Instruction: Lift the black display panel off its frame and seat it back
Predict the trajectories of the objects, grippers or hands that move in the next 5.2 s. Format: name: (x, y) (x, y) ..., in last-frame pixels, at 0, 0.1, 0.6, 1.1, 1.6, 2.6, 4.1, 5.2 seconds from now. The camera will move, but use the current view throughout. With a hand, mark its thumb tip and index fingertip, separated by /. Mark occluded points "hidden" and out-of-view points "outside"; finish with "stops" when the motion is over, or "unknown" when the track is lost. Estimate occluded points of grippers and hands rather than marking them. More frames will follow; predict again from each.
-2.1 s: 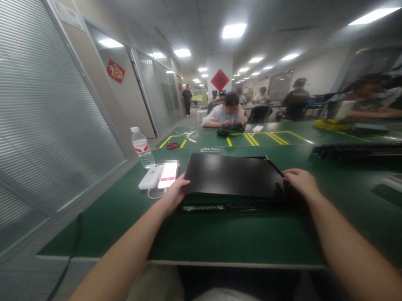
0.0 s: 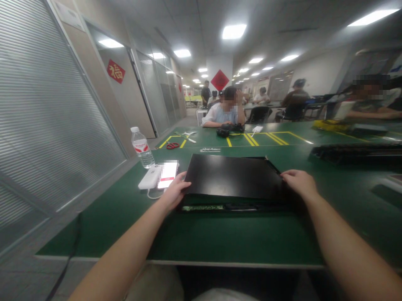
left hand: (193, 184)/(191, 171) (193, 184)/(192, 171) (193, 185)/(191, 172) (192, 185)/(191, 172) (192, 185)/(190, 172) (192, 183)/(190, 173) (194, 185)/(191, 173) (196, 191)/(189, 183)

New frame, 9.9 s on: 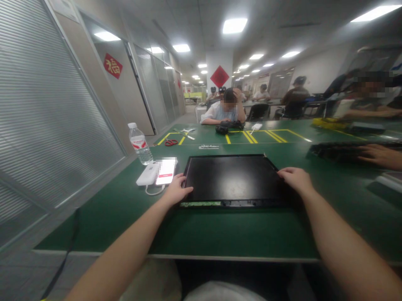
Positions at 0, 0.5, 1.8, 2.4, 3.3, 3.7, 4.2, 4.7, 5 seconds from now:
left hand: (191, 188)/(188, 181) (193, 187)/(190, 177) (194, 201)/(196, 193) (196, 200)/(196, 193) (192, 188)/(191, 181) (192, 189)/(192, 181) (189, 183)/(189, 171) (189, 178)/(184, 169) (191, 178)/(184, 170)

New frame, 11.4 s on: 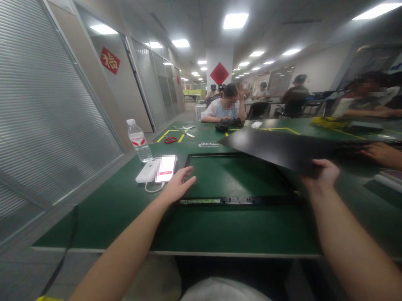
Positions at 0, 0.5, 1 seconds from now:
black display panel: (283, 150) (252, 154) (233, 164)
left hand: (196, 177)/(195, 168) (187, 166)/(187, 164) (185, 167)/(182, 161)

